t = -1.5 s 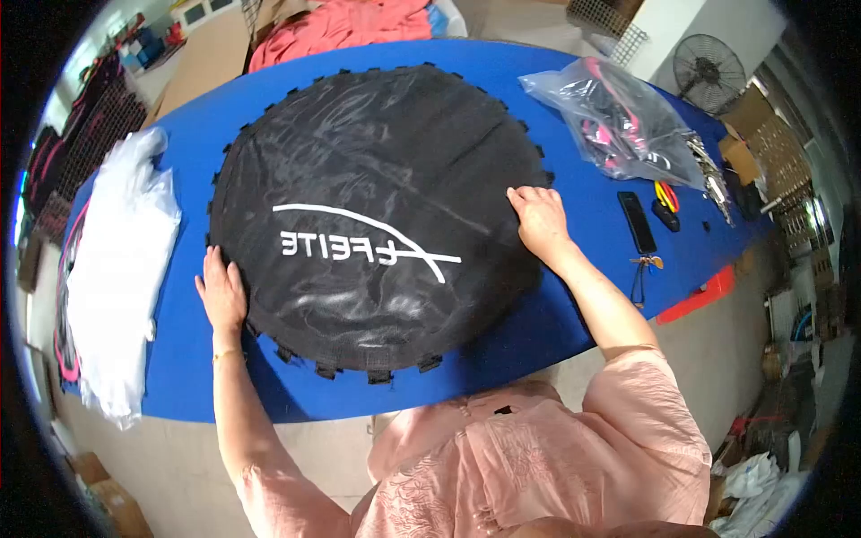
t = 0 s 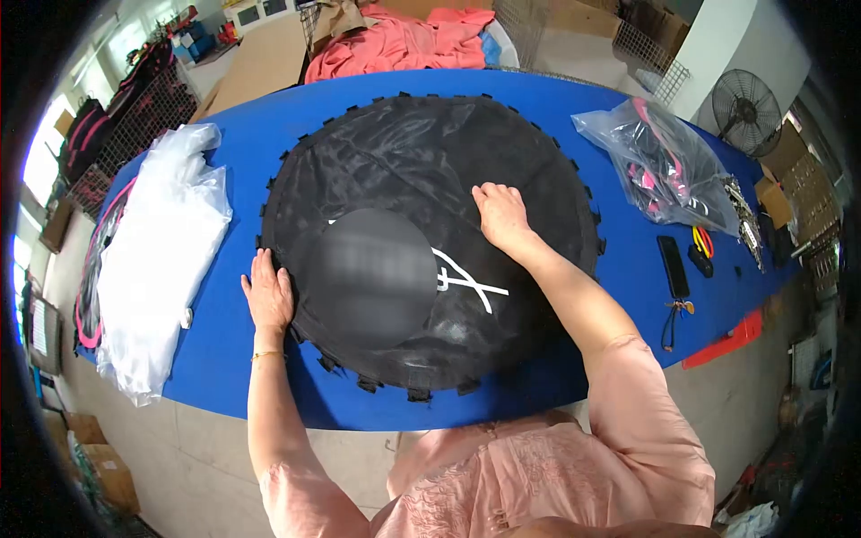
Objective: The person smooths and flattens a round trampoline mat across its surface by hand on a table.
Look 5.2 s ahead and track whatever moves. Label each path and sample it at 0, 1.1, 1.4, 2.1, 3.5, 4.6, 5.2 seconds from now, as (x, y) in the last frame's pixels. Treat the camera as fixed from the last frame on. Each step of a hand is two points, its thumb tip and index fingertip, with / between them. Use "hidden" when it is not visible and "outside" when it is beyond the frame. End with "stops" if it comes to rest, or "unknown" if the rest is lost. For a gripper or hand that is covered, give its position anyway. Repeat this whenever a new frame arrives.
right hand: (484, 208)/(472, 191) (479, 218)/(468, 199) (530, 190)/(525, 179) (464, 253)/(441, 240) (467, 252)/(448, 234) (482, 259)/(471, 250) (481, 325)/(475, 306)

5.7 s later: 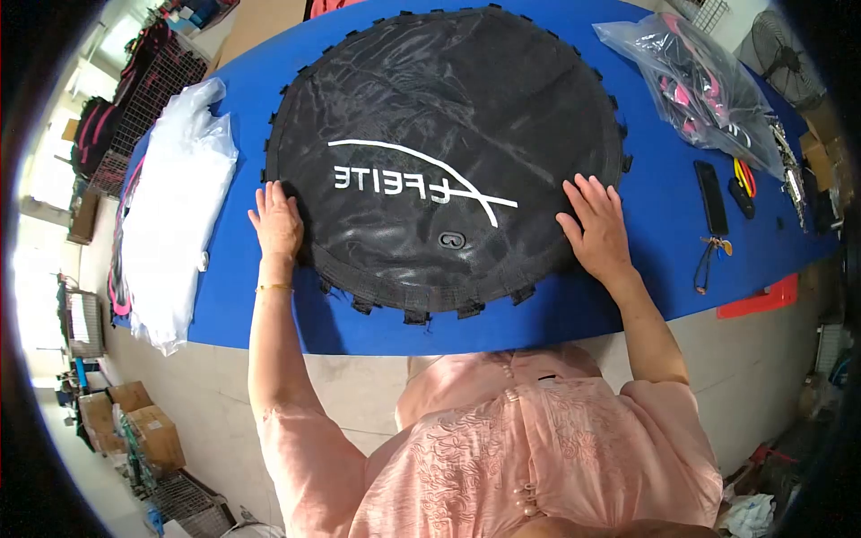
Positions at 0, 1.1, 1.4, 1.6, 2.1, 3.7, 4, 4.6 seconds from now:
small black oval plastic hook: (452, 239) hidden hidden hidden hidden hidden (434, 270) hidden
left hand: (293, 198)/(279, 182) (425, 256)/(401, 225) (390, 250)/(368, 226) (371, 252)/(348, 231) (423, 294)/(401, 267) (464, 292)/(447, 260) (470, 306)/(455, 271) (410, 282)/(388, 258)

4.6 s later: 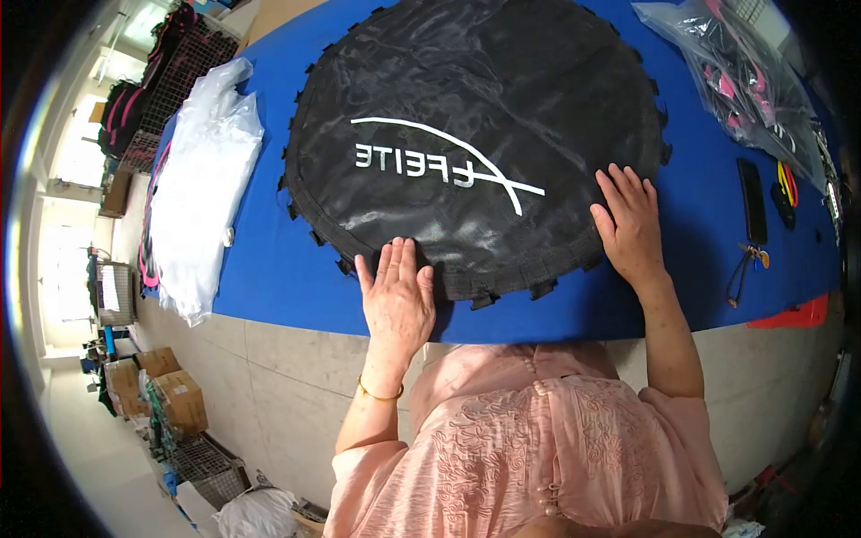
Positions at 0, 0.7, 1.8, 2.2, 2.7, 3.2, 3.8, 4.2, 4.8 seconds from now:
small black oval plastic hook: hidden hidden hidden hidden (452, 248) (491, 249) (507, 255) (498, 252) (484, 248)
left hand: (428, 268)/(408, 242) (442, 235)/(423, 208) (383, 230)/(374, 208) (448, 290)/(438, 256) (463, 286)/(456, 250) (498, 294)/(502, 254) (522, 305)/(515, 262) (499, 271)/(488, 233) (448, 256)/(435, 226)

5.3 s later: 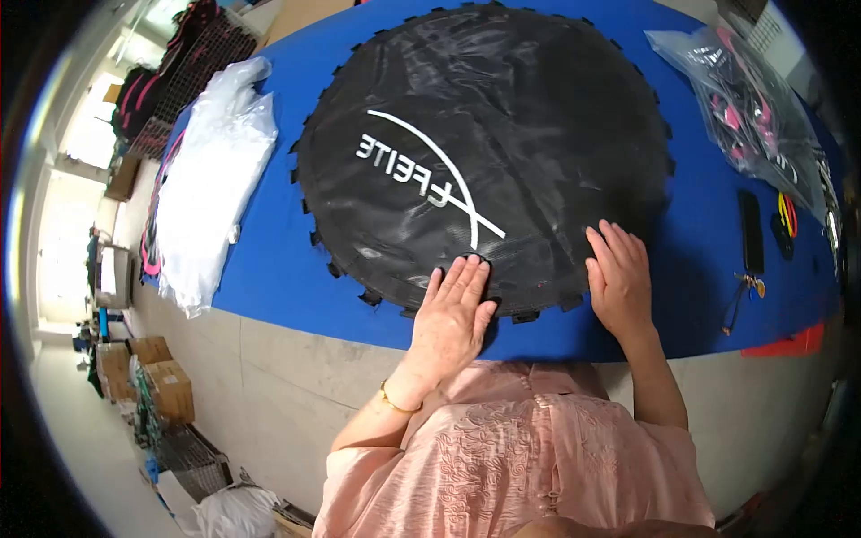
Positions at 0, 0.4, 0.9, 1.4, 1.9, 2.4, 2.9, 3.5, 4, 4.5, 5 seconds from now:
small black oval plastic hook: (474, 261) (493, 266) (517, 273) (507, 269) hidden hidden hidden hidden hidden hidden hidden
left hand: (493, 303)/(482, 265) (416, 242)/(398, 214) (523, 322)/(525, 281) (519, 316)/(517, 275) (471, 302)/(462, 264) (510, 288)/(505, 247) (533, 214)/(525, 178) (534, 129)/(527, 102) (428, 108)/(413, 89) (537, 93)/(526, 71) (472, 79)/(464, 61)
right hand: (594, 261)/(593, 233) (542, 318)/(550, 281) (555, 301)/(552, 279) (558, 293)/(557, 268) (557, 292)/(554, 267) (596, 272)/(598, 248) stops

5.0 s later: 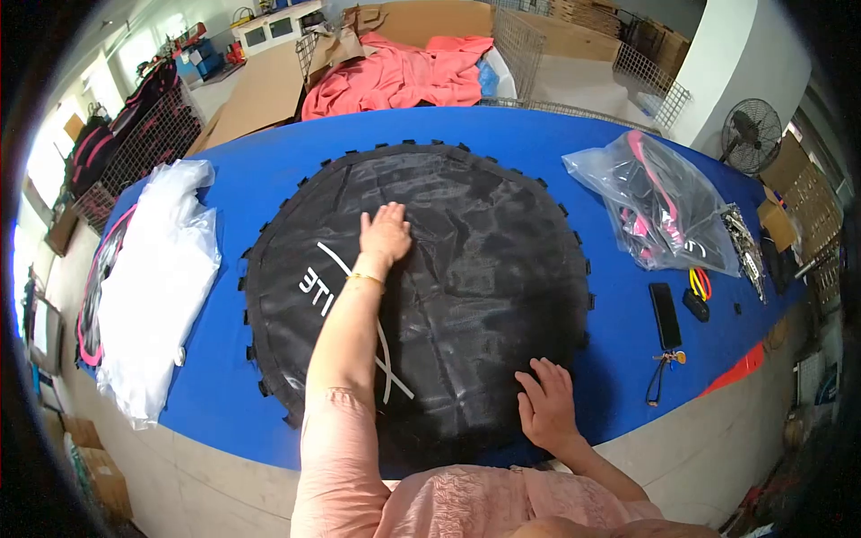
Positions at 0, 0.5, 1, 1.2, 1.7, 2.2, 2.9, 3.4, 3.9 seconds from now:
left hand: (406, 224)/(399, 204) (380, 252)/(372, 229) (345, 252)/(336, 232) (368, 280)/(363, 255) (412, 282)/(411, 257) (458, 258)/(456, 234) unknown

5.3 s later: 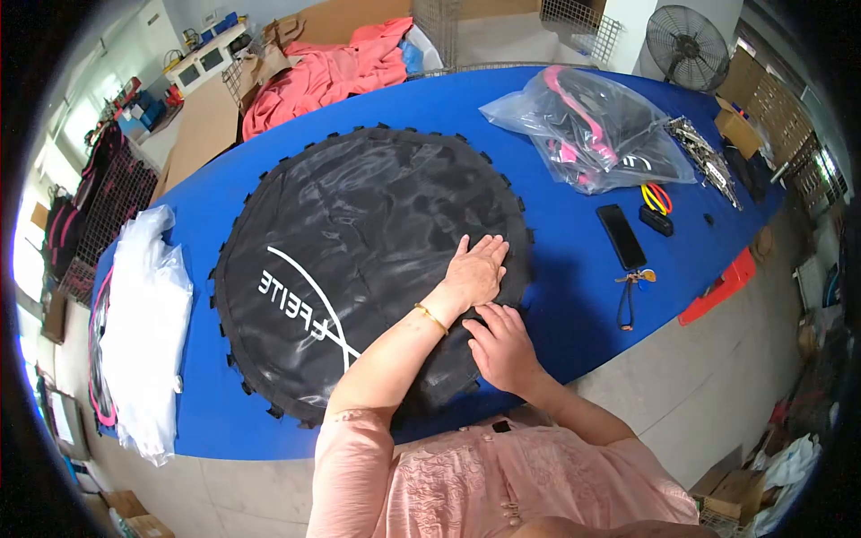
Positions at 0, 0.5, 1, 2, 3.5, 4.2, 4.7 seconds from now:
left hand: (501, 268)/(503, 244) (480, 250)/(479, 225) (456, 286)/(460, 258) (416, 385)/(408, 347) (377, 395)/(354, 376) stops
right hand: (474, 344)/(470, 323) (474, 344)/(472, 321) (476, 343)/(472, 322) (459, 342)/(453, 330) (317, 372)/(290, 368) (295, 362)/(274, 357) (397, 276)/(369, 261)

